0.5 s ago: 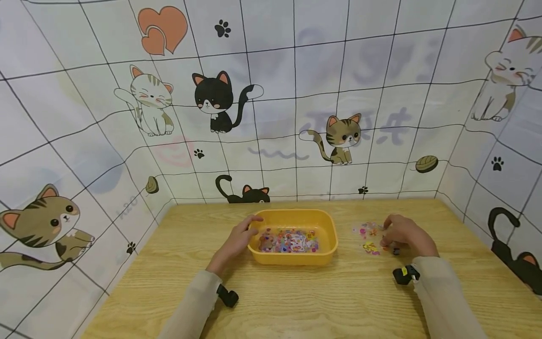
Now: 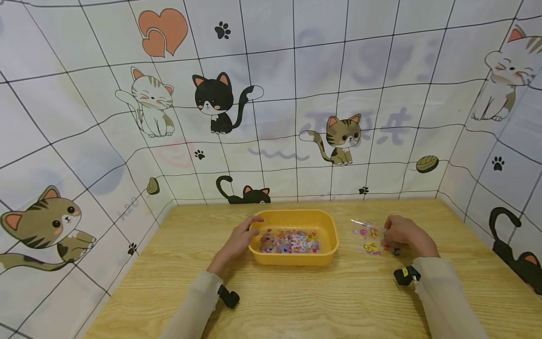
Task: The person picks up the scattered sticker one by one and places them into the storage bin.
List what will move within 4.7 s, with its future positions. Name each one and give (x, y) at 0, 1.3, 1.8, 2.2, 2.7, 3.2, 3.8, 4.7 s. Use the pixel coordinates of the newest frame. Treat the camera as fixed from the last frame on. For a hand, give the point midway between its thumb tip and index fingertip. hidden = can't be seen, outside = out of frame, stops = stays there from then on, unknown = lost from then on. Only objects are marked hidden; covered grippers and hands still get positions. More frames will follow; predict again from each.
clear sheet of colorful stickers: (373, 237) (375, 225) (374, 213) (376, 208) (371, 202) (363, 199) (345, 200) (323, 204)
right hand: (389, 236) (392, 218) (390, 209) (387, 203) (382, 198) (373, 197) (356, 198) (335, 201)

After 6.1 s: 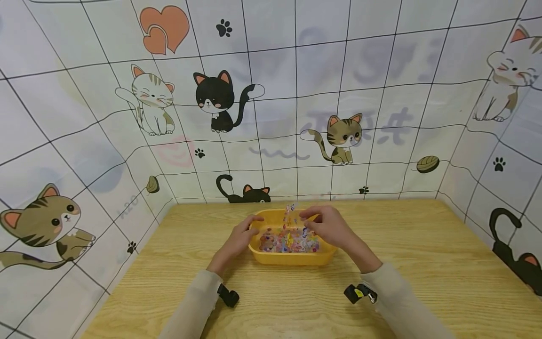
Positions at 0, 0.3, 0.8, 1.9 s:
right hand: (306, 220) (300, 222) (302, 226) (304, 238)

